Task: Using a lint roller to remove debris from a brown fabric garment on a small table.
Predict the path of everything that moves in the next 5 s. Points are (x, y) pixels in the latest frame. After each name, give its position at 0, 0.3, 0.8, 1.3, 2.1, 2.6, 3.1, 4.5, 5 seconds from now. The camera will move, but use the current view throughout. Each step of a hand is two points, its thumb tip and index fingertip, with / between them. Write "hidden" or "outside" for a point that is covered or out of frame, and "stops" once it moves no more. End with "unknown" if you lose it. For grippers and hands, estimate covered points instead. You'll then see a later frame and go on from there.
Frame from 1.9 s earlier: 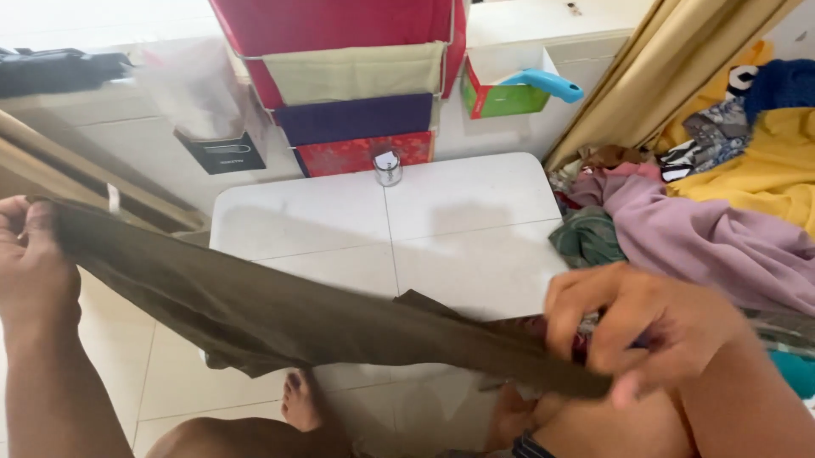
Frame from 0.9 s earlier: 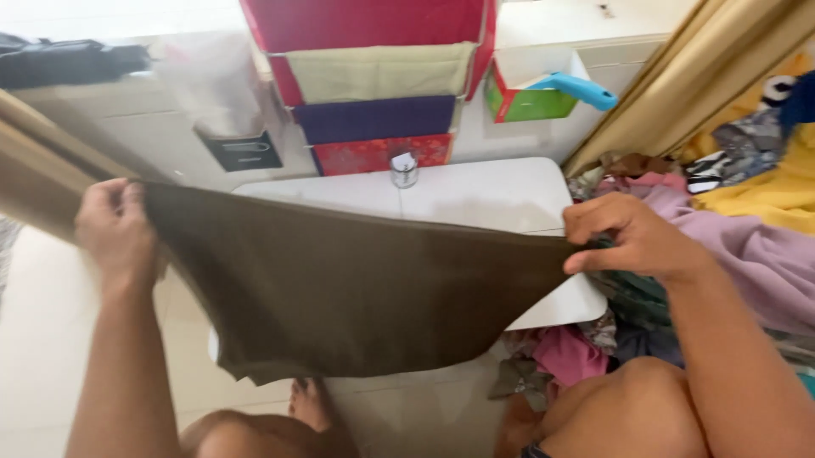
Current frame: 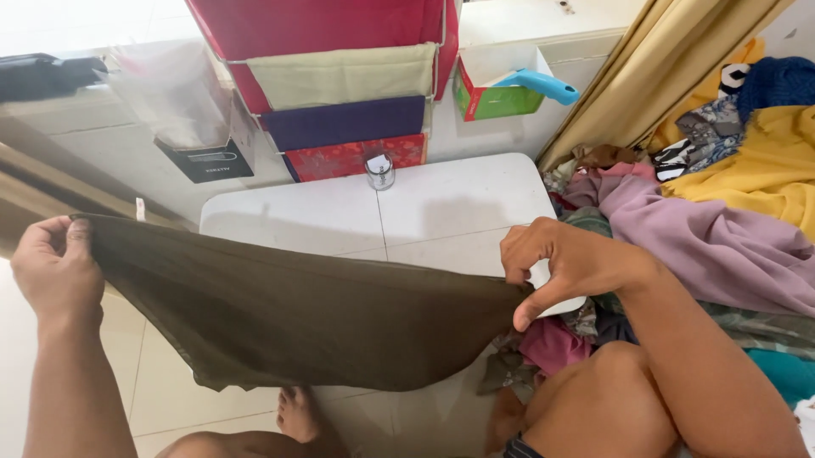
dark olive-brown fabric garment: (306, 316) (287, 321) (295, 341) (310, 302) (335, 308) (329, 209) (365, 138) (396, 248) (385, 243)
left hand: (79, 221)/(75, 224) (79, 220)/(76, 224) (61, 224)/(59, 226) (31, 211)/(36, 214) (49, 285)/(68, 277) outside outside (263, 200)/(260, 203) (326, 248)/(320, 221)
right hand: (514, 329)/(536, 296) (501, 354)/(513, 350) (532, 414)/(552, 355) (523, 256)/(546, 232) (636, 216)/(629, 206) (668, 9)/outside unknown

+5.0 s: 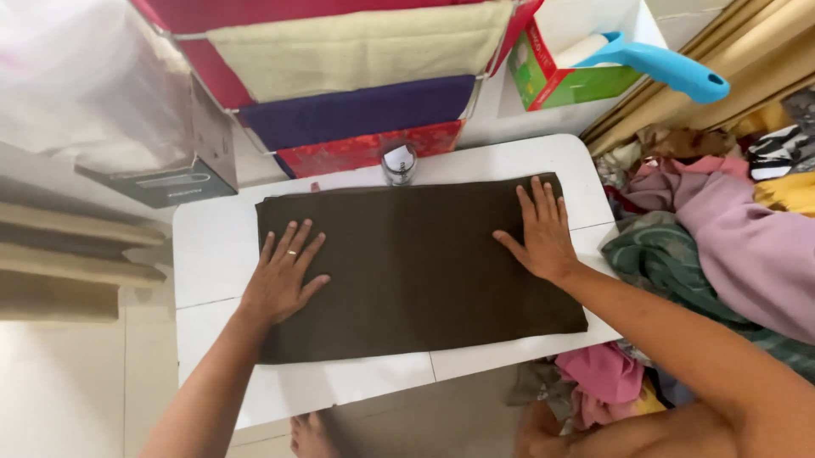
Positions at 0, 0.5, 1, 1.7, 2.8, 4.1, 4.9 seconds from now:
blue-handled lint roller: (637, 56) (637, 56) (637, 56) (593, 49) (580, 315) (575, 310) (570, 312)
left hand: (331, 276)/(319, 238) (325, 298)/(301, 246) (319, 350)/(298, 274) (397, 285)/(389, 248) (460, 319)/(434, 276) (454, 316)/(431, 273) (452, 320)/(434, 271)
right hand: (498, 233)/(518, 193) (486, 234)/(495, 182) (503, 298)/(501, 232) (636, 64)/(667, 3) (600, 351)/(601, 317) (594, 345)/(590, 312) (581, 351)/(586, 316)

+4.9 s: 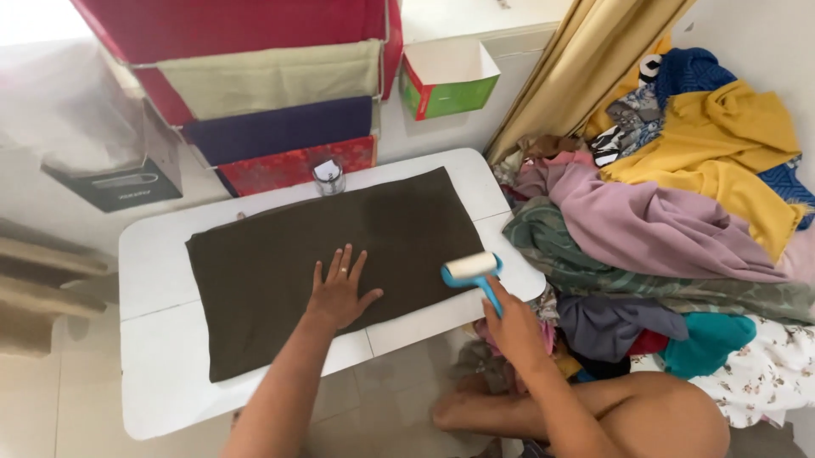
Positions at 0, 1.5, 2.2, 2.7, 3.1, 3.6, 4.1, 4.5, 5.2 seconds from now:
blue-handled lint roller: (476, 275) (450, 300) (391, 189) (430, 277) (363, 236) (350, 207) (402, 315) (389, 276) (298, 291)
left hand: (381, 292)/(364, 256) (256, 364)/(248, 280) (253, 363)/(248, 281) (260, 365)/(248, 288) (249, 361)/(251, 283) (248, 361)/(250, 283) (254, 358)/(249, 278) (209, 317)/(188, 280) (189, 311)/(205, 270)
right hand: (484, 300)/(487, 274) (455, 328)/(457, 300) (394, 209)/(396, 191) (420, 306)/(424, 277) (357, 253)/(365, 237) (342, 219)/(348, 205) (402, 346)/(403, 315) (391, 282)/(375, 269) (301, 293)/(283, 284)

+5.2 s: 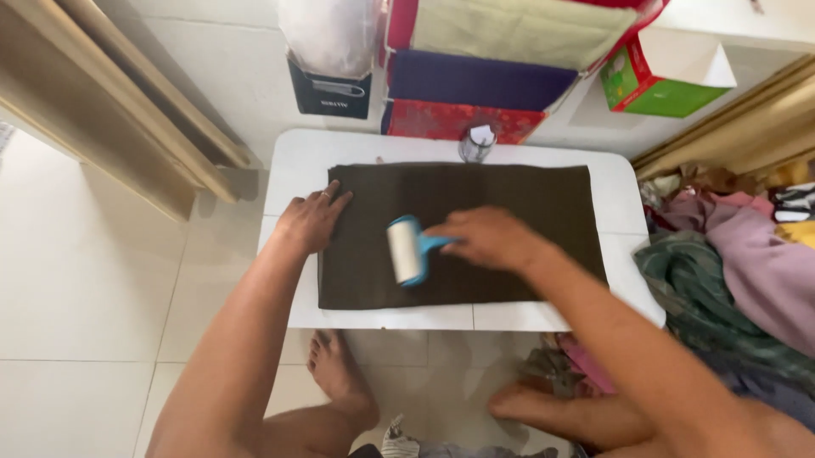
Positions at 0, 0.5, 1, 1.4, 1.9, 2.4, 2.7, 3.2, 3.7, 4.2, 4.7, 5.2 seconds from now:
blue-handled lint roller: (416, 247) (400, 213) (401, 197) (360, 192) (413, 192) (609, 203) (598, 236) (582, 176) (594, 302) (543, 224) (533, 241) (557, 281)
left hand: (325, 231)/(347, 198) (300, 219)/(326, 192) (295, 209)/(318, 177) (314, 186)/(327, 172) (324, 226)/(339, 198) (337, 211)/(341, 204) (346, 215)/(355, 200) (333, 219)/(343, 204) (333, 220)/(341, 207) (337, 215)/(341, 209) (330, 230)/(347, 211) (327, 231)/(335, 221)
right hand: (444, 252)/(428, 237) (424, 219)/(408, 200) (424, 194)/(407, 182) (387, 188)/(369, 173) (444, 198)/(430, 179) (635, 201)/(621, 189) (625, 245)/(622, 228) (590, 197)/(595, 182) (611, 330)/(610, 309) (549, 248)/(554, 230) (535, 275)/(544, 252) (589, 289)/(567, 270)

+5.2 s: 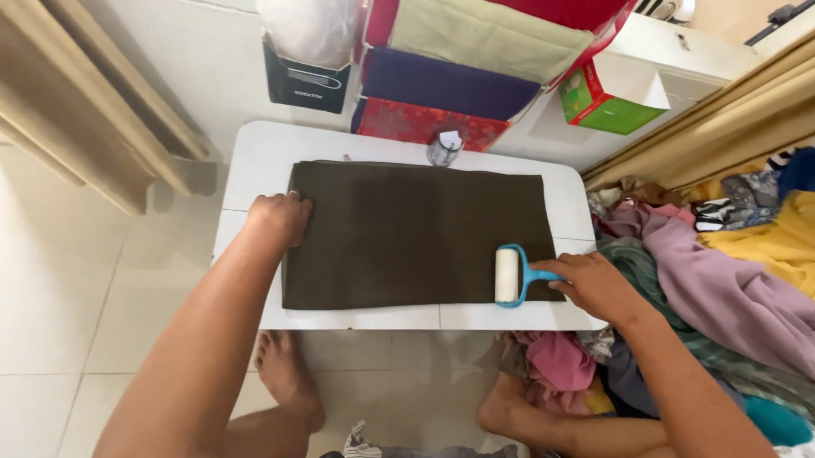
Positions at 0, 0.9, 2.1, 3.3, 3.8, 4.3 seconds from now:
blue-handled lint roller: (521, 275) (432, 262) (316, 240) (526, 221) (311, 227) (475, 217)
left hand: (292, 223)/(301, 213) (273, 226)/(284, 213) (286, 207)/(305, 184) (299, 197)/(302, 190) (301, 183)/(309, 174) (280, 207)/(286, 205)
right hand: (550, 281)/(530, 264) (461, 268)/(443, 250) (348, 245)/(328, 229) (551, 220)/(531, 208) (341, 230)/(323, 215) (501, 219)/(485, 202)

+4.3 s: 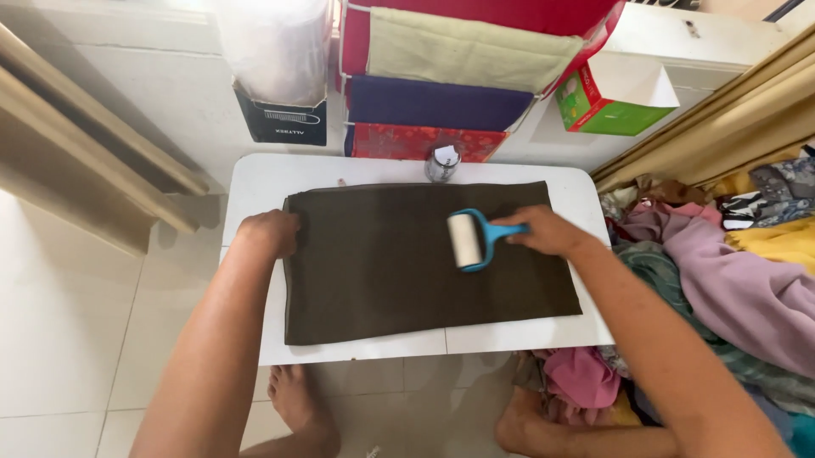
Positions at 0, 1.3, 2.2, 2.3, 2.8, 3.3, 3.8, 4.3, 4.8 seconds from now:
dark olive-brown fabric garment: (427, 258) (427, 258) (427, 258) (427, 258) (427, 258) (427, 258) (439, 272) (458, 271) (477, 198)
blue-handled lint roller: (479, 237) (323, 217) (564, 204) (566, 205) (666, 77) (640, 109) stops
left hand: (280, 242)/(286, 238) (273, 215)/(281, 204) (295, 227)/(303, 221) (296, 224)/(302, 219) (321, 205)/(326, 179) (323, 207)/(332, 181) (320, 215)/(327, 201) (304, 243)/(304, 233) (273, 203)/(268, 188)
right hand: (506, 236)/(488, 219) (353, 213)/(331, 199) (592, 206)/(578, 192) (590, 210)/(577, 193) (680, 101)/(697, 79) (513, 159)/(520, 152) (522, 213)/(523, 202) (583, 233)/(582, 218) (643, 201)/(645, 186)

